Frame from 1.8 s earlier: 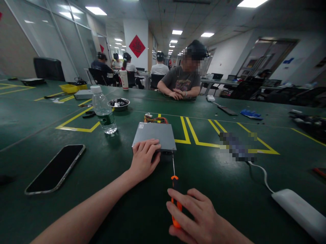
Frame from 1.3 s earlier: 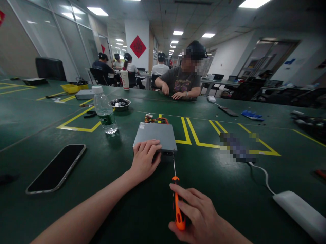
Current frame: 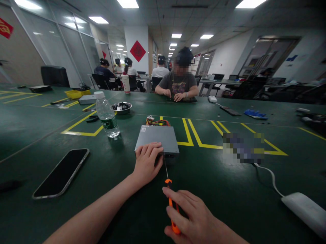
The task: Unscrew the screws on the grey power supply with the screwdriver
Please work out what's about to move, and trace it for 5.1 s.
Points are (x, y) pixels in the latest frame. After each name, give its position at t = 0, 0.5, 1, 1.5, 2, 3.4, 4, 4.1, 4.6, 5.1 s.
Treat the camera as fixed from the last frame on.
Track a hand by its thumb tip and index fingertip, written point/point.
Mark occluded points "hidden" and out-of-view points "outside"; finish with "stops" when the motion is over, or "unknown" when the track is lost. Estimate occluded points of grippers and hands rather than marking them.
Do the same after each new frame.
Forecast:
right hand: (169, 229)/(167, 212) (162, 237)/(164, 209) (163, 236)/(164, 206) (167, 233)/(162, 209) (171, 225)/(166, 208) (175, 224)/(172, 210) (172, 233)/(165, 206) (171, 228)/(163, 207) (173, 225)/(170, 204) (171, 225)/(171, 205)

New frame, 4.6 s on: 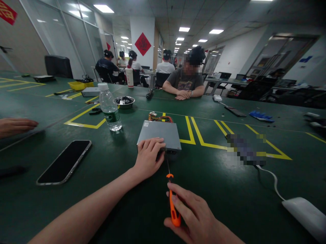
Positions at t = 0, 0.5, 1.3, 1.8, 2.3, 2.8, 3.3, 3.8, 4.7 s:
orange and black screwdriver: (171, 187) (171, 187) (189, 189) (195, 190) (195, 189) (196, 182) (196, 181) (195, 182) (186, 191)
left hand: (162, 152)/(165, 147) (162, 152)/(165, 147) (163, 159)/(166, 162) (176, 166)/(169, 179) (161, 158)/(160, 173) (161, 145)/(166, 142) (164, 154)/(168, 141) stops
right hand: (172, 219)/(170, 199) (171, 219)/(171, 200) (199, 212)/(195, 203) (205, 209)/(200, 201) (198, 204)/(200, 197) (204, 201)/(202, 203) (204, 200)/(203, 202) (201, 202)/(201, 205) (184, 205)/(185, 187)

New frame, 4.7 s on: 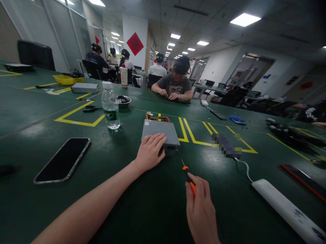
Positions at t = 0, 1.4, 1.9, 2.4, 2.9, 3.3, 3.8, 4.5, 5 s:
orange and black screwdriver: (188, 176) (189, 177) (188, 176) (188, 176) (178, 175) (178, 174) (177, 174) (175, 174) (177, 172)
right hand: (188, 186)/(187, 174) (189, 183)/(188, 174) (187, 182)/(187, 175) (187, 182)/(188, 175) (179, 182)/(177, 175) (178, 183)/(177, 176) (178, 182)/(176, 175) (173, 184)/(170, 173) (176, 183)/(174, 173)

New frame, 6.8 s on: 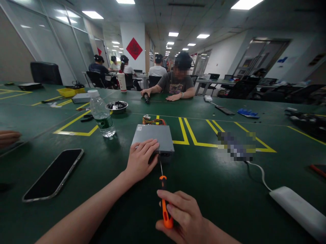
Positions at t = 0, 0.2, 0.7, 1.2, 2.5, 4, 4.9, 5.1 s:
right hand: (162, 225)/(162, 212) (166, 230)/(159, 209) (170, 228)/(161, 205) (167, 224)/(163, 204) (164, 232)/(160, 206) (162, 229)/(156, 201) (161, 231)/(156, 202) (162, 227)/(162, 204)

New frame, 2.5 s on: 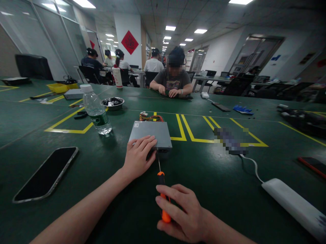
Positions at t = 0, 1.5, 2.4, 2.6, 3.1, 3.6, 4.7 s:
right hand: (163, 227)/(158, 202) (161, 224)/(154, 197) (160, 226)/(154, 198) (161, 222)/(160, 199) (158, 226)/(162, 199) (163, 231)/(164, 196) (158, 226)/(158, 196)

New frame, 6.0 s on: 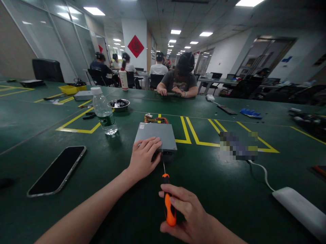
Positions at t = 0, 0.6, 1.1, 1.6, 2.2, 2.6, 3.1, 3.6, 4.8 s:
orange and black screwdriver: (167, 188) (186, 192) (185, 188) (185, 188) (182, 187) (178, 189) stops
right hand: (165, 231)/(167, 200) (193, 226)/(189, 210) (187, 220)/(186, 204) (189, 221)/(186, 202) (187, 238)/(177, 202) (178, 234)/(177, 202) (183, 238)/(179, 200) (182, 238)/(174, 204) (177, 227)/(177, 205)

